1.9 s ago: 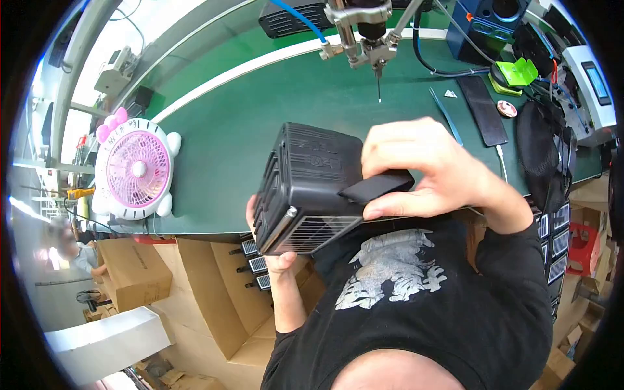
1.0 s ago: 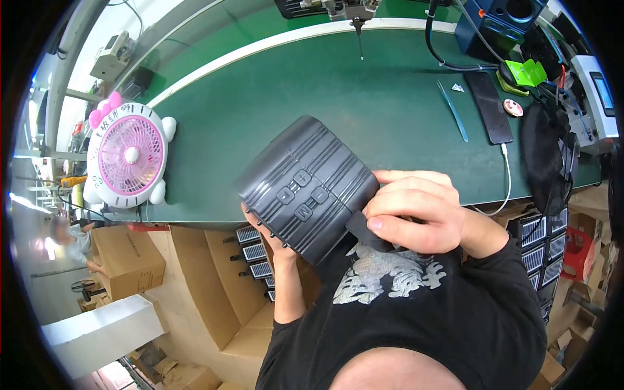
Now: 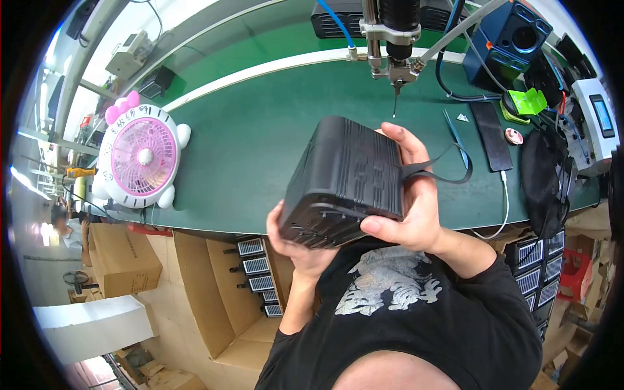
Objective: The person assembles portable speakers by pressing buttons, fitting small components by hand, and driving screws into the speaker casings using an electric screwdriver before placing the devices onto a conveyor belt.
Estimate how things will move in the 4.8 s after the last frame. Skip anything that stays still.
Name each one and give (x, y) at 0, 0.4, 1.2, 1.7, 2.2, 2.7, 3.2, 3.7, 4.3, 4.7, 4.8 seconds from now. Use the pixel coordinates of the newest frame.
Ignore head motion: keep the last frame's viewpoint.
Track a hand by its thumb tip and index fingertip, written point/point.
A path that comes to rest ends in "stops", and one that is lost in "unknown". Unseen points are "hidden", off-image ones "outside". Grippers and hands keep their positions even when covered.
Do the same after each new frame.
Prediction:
black solar speaker with wide strap: (341, 183) (343, 207) (346, 206) (346, 205) (339, 205) (346, 207) (351, 208) (351, 201) (350, 204) (351, 205) (348, 198)
left hand: (352, 231)/(269, 218) (344, 269)/(296, 160) (347, 270)/(298, 170) (341, 269)/(288, 167) unknown
right hand: (361, 227)/(385, 124) (362, 253)/(354, 165) (345, 251)/(387, 141) (405, 243)/(432, 209) (349, 248)/(334, 140) (364, 253)/(365, 224) (362, 247)/(363, 209) (375, 258)/(375, 169) (368, 271)/(373, 142) (361, 256)/(371, 148) (359, 251)/(374, 143)

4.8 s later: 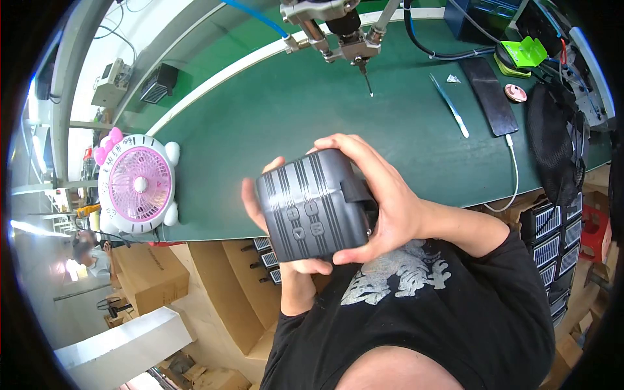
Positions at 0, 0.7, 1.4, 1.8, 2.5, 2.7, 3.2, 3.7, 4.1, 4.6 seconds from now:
black solar speaker with wide strap: (312, 206) (306, 228) (328, 261) (327, 257) (347, 255) (360, 255) (380, 252) (350, 198) (336, 186) (349, 183)
left hand: (328, 279)/(249, 178) (233, 231)/(271, 173) (268, 237)/(317, 195) (273, 229)/(330, 193) (297, 221)/(359, 199) (305, 222)/(364, 203) (343, 296)/(367, 212) (364, 246)/(343, 151) (345, 218)/(351, 143) (356, 233)/(352, 138)
right hand: (334, 259)/(325, 143) (320, 208)/(303, 124) (313, 178)/(319, 156) (326, 199)/(334, 178) (358, 203)/(362, 187) (387, 198)/(389, 185) (403, 215)/(407, 224) (397, 162)/(394, 174) (400, 183)/(400, 162) (402, 183)/(407, 170)

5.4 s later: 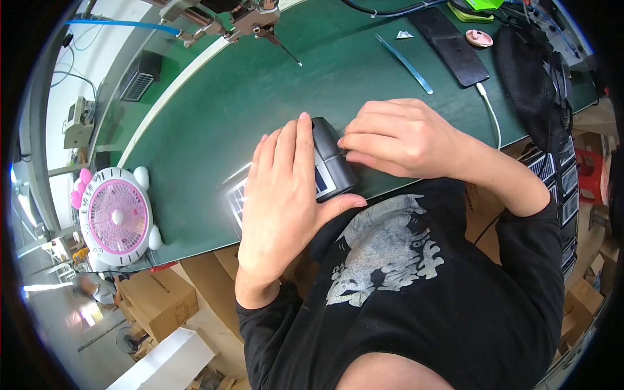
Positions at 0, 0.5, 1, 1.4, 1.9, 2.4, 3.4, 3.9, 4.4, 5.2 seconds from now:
black solar speaker with wide strap: (291, 174) (291, 176) (289, 176) (295, 176) (296, 176) (297, 170) (298, 169) (295, 169) (286, 179) (287, 190)
left hand: (353, 203)/(305, 116) (354, 198)/(306, 117) (354, 198)/(305, 119) (361, 189)/(312, 112) (353, 179)/(318, 109) (353, 176)/(321, 111) (347, 181)/(324, 112) (353, 183)/(329, 115) (362, 181)/(321, 105) (272, 228)/(236, 181)
right hand: (358, 158)/(353, 143) (353, 157)/(352, 145) (365, 154)/(354, 139) (363, 145)/(383, 132) (361, 162)/(393, 172) (371, 111)/(401, 127) (366, 155)/(394, 167) (378, 161)/(404, 168) (379, 162)/(394, 163) (315, 177)/(302, 112)

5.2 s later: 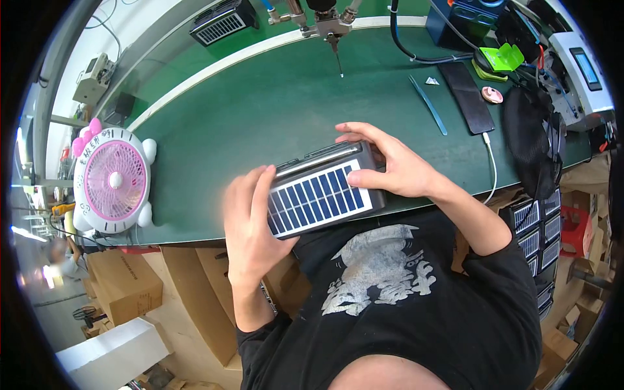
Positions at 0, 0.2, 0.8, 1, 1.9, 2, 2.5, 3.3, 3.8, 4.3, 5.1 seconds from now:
black solar speaker with wide strap: (317, 190) (310, 187) (319, 189) (322, 193) (316, 192) (319, 179) (235, 40) outside outside stops
black solar speaker with thin strap: (222, 22) (222, 22) (222, 22) (222, 22) (222, 22) (222, 22) (222, 22) (222, 22) (222, 22) outside outside
left hand: (287, 226)/(273, 169) (284, 220)/(262, 171) (302, 219)/(267, 162) (305, 220)/(268, 167) (309, 222)/(320, 142) (305, 214)/(312, 136) (234, 71)/(228, 29) (348, 2)/outside outside (262, 19)/outside (264, 21)/outside
right hand: (346, 183)/(340, 126) (362, 221)/(337, 120) (343, 227)/(348, 144) (344, 231)/(350, 148) (364, 221)/(353, 222) (368, 213)/(358, 209) (376, 209)/(365, 174) (373, 207)/(365, 180) (373, 205)/(366, 182) (369, 202)/(364, 181) (367, 200)/(362, 178)

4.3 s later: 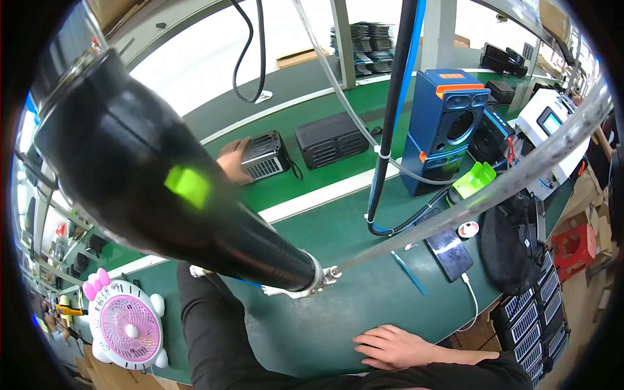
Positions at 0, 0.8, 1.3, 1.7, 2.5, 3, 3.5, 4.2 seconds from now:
black solar speaker with thin strap: (258, 158) (270, 158) (278, 158) (233, 192) (295, 340) (299, 344) stops
hanging electric screwdriver: (175, 190) (175, 190) (175, 190) (175, 190) (334, 114) (346, 120) (359, 117) (313, 172)
left hand: (248, 181)/(247, 136) (250, 185)/(239, 145) (264, 186)/(244, 149) (226, 216)/(202, 191) (296, 379)/(252, 349) (301, 378)/(256, 343) stops
right hand: (366, 363)/(360, 349) (365, 362)/(359, 348) (365, 361)/(360, 347) (365, 364)/(349, 368) (159, 279)/(201, 186) (97, 338)/(134, 288) (108, 365)/(154, 299) (192, 328)/(227, 319)

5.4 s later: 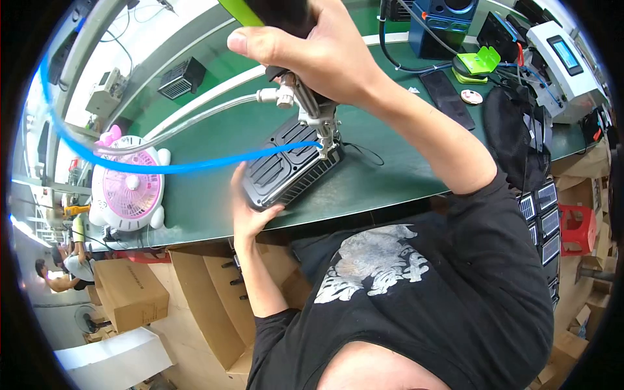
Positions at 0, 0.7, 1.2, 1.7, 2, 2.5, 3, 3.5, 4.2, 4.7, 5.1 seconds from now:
black solar speaker with thin strap: (291, 164) (323, 139) (322, 138) (324, 140) (324, 143) (325, 138) (338, 129) (341, 131) (340, 141) (336, 150) (364, 109)
hanging electric screwdriver: (297, 49) (303, 19) (304, 40) (310, 36) (308, 65) (330, 22) (284, 39) (253, 53) (249, 82) (193, 61) (189, 81)
left hand: (284, 208)/(241, 163) (314, 186)/(271, 130) (313, 188)/(274, 131) (313, 187)/(272, 130) (312, 186)/(272, 131) (319, 184)/(274, 130) (335, 176)/(289, 125) (334, 176)/(293, 127) (337, 176)/(309, 144) (337, 178)/(300, 156) (337, 179)/(319, 162)
right hand: (227, 37)/(251, 46) outside (191, 17)/(221, 29) unknown

